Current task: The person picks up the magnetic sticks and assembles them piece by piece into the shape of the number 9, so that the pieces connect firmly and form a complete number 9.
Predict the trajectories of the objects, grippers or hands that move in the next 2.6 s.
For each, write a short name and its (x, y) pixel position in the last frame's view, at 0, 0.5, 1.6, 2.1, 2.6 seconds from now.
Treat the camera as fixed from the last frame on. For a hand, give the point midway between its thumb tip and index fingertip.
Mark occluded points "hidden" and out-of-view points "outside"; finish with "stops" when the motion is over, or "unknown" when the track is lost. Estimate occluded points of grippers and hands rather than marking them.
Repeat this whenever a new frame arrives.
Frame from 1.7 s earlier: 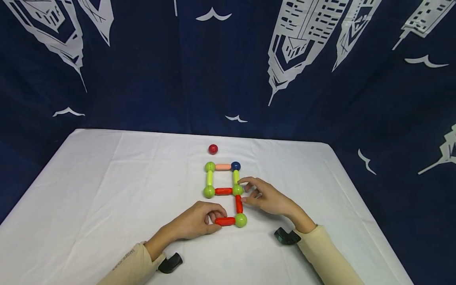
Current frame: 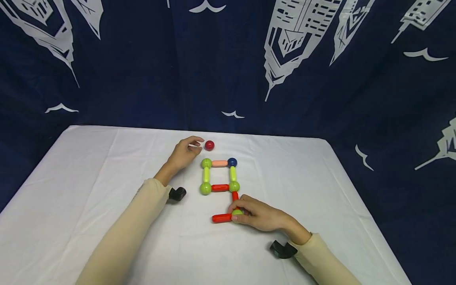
red magnetic ball: (209, 146) (210, 145) (194, 164) (198, 207) (206, 217)
left hand: (207, 145) (215, 143) (203, 165) (209, 210) (215, 221)

